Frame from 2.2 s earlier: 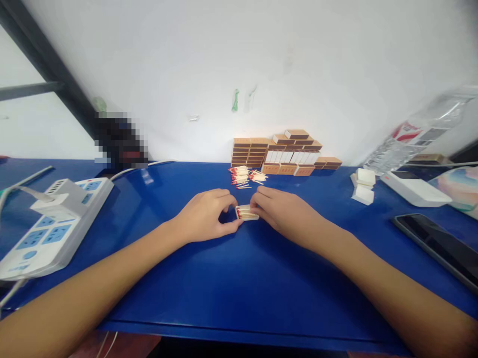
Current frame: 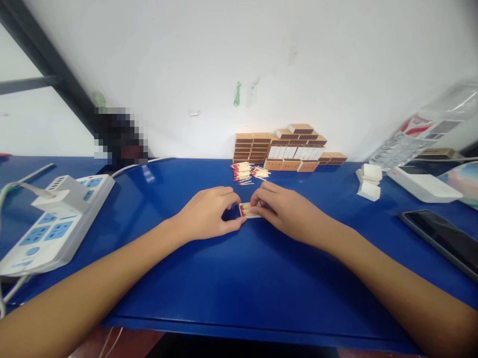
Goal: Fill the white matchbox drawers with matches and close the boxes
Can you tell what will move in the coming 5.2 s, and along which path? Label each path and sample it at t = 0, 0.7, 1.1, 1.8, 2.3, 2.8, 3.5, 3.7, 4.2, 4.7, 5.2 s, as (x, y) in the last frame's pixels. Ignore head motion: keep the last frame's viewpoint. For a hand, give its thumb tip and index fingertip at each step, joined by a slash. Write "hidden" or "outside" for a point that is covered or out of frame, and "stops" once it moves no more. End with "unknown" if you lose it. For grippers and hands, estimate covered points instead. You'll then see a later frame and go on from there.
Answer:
small bunch of red-tipped matches: hidden hidden (250, 182) (253, 179) (263, 186) (272, 188) (255, 185) (246, 187) (247, 189) (246, 193) (248, 209)
right hand: (254, 207)/(256, 210) (250, 185)/(244, 183) (254, 186)/(251, 182) (259, 180)/(260, 183) (269, 183)/(273, 187) (279, 185)/(282, 189) (261, 183)/(264, 187) (251, 187)/(254, 190) (249, 187)/(249, 188) (250, 189)/(252, 193) (255, 210)/(258, 216)

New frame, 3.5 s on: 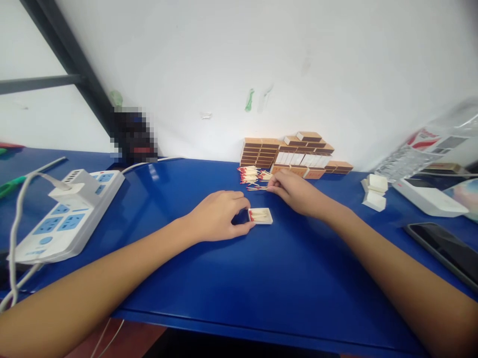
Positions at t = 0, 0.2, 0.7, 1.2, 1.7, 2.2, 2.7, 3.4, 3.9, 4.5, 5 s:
white matchbox drawer: (261, 216) (261, 215) (261, 216) (260, 217) (256, 213) (258, 213) (262, 212) (258, 211) (256, 209) stops
small bunch of red-tipped matches: (262, 188) (253, 189) (254, 191) (253, 195) (256, 211) (258, 212) hidden hidden hidden hidden hidden
small bunch of red-tipped matches: hidden hidden hidden hidden hidden (264, 188) (264, 188) (255, 183) (252, 183) (253, 206) (252, 208)
left hand: (254, 223)/(248, 216) (253, 224)/(247, 216) (254, 224)/(247, 216) (253, 223)/(247, 216) (251, 220)/(244, 214) (251, 221)/(246, 213) (253, 221)/(249, 213) (251, 220)/(245, 213) stops
right hand: (268, 186)/(271, 190) (258, 189)/(261, 193) (257, 189)/(257, 190) (258, 192)/(259, 196) (263, 212)/(265, 218) (268, 212)/(271, 219) (268, 191)/(268, 191) (260, 186)/(261, 187) (257, 184)/(260, 186) (257, 205)/(259, 209) (254, 212)/(259, 218)

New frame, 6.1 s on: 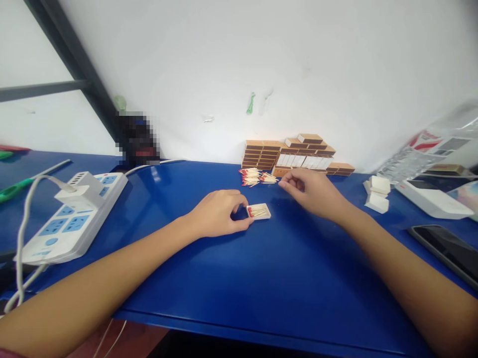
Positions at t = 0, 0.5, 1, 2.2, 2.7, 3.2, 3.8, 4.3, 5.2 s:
white matchbox drawer: (258, 212) (261, 216) (259, 211) (263, 210) (263, 212) (262, 213) (257, 210) (259, 212) (260, 193)
small bunch of red-tipped matches: hidden (267, 182) (271, 187) (272, 185) (272, 185) (269, 184) (257, 208) hidden hidden
left hand: (252, 221)/(246, 214) (254, 223)/(250, 216) (251, 219)/(248, 211) (253, 220)/(251, 212) (254, 222)/(252, 212) (252, 222)/(251, 213) (247, 216)/(247, 209) (250, 218)/(250, 209) (249, 204)/(248, 194)
right hand: (281, 182)/(284, 188) (274, 184)/(277, 187) (277, 188)/(282, 193) (297, 179)/(300, 183) (293, 184)/(296, 188) (274, 185)/(278, 189) (265, 208)/(265, 212) (311, 170)/(313, 175) unknown

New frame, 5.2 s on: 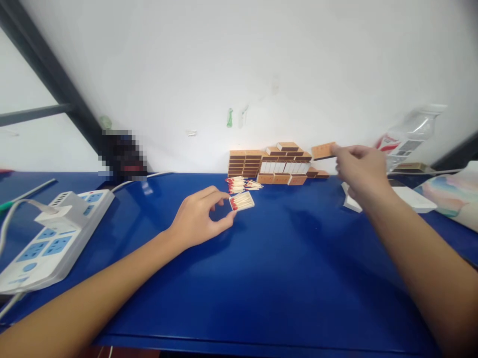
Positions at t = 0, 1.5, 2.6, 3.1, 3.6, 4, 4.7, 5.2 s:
white matchbox drawer: (242, 202) (231, 207) hidden hidden hidden hidden hidden hidden
brown matchbox sleeve: hidden (238, 202) (242, 145) (251, 147) stops
white matchbox drawer: (355, 183) (355, 183) (355, 183) (331, 181) (306, 179) (282, 177) (244, 223) (243, 222)
bunch of red-tipped matches: hidden hidden hidden hidden hidden (255, 183) (250, 184) (255, 196)
left hand: (233, 214)/(231, 204) (236, 215)/(235, 199) (246, 149)/(248, 146) (244, 193)/(244, 188) (220, 207)/(221, 206) (227, 214)/(228, 203) (236, 234)/(238, 218) (235, 232)/(237, 221)

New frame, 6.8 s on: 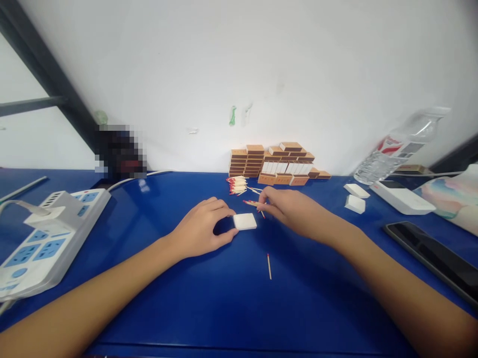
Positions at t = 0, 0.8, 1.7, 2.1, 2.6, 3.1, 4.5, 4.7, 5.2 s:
bunch of red-tipped matches: (252, 204) (246, 227) (243, 226) (246, 230) (241, 232) (243, 222) (244, 229) stops
single red-tipped match: (270, 266) (270, 266) (270, 266) (270, 266) (270, 266) (270, 266) (291, 184) (291, 185) hidden
right hand: (260, 207)/(263, 210) (257, 222)/(256, 226) (243, 224)/(244, 227) (248, 221)/(249, 226) (241, 231)/(247, 233) (261, 252)/(282, 251) (274, 201)/(282, 208) (273, 201)/(283, 209) (268, 209)/(279, 217)

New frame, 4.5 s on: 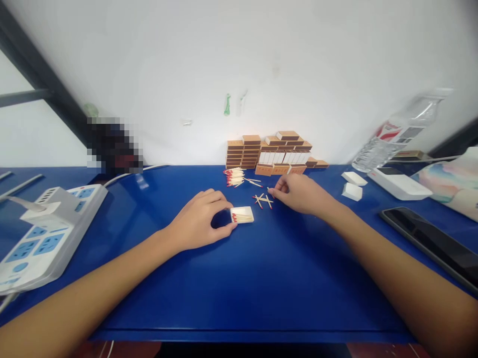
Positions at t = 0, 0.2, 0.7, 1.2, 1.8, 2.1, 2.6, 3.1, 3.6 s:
white matchbox drawer: (242, 215) (242, 215) (243, 216) (244, 216) (243, 212) (241, 210) (238, 201) (241, 213) (241, 212)
bunch of red-tipped matches: (241, 218) (241, 218) (242, 219) (243, 218) (243, 215) (241, 213) (238, 204) (241, 215) (241, 215)
small bunch of red-tipped matches: (264, 200) (264, 200) (265, 201) (264, 194) (246, 202) (243, 206) hidden hidden hidden
left hand: (236, 223)/(236, 211) (236, 223)/(235, 212) (236, 223)/(235, 214) (237, 224)/(237, 214) (237, 222)/(235, 211) (236, 217)/(234, 208) (233, 212)/(232, 202) (236, 220)/(235, 211) (236, 220)/(234, 211)
right hand: (272, 191)/(280, 197) (271, 191)/(280, 198) (265, 198)/(277, 205) (260, 195)/(267, 201) (244, 200)/(246, 202) (244, 204)/(246, 207) (260, 195)/(266, 200) (264, 200)/(259, 201) (261, 199)/(263, 204)

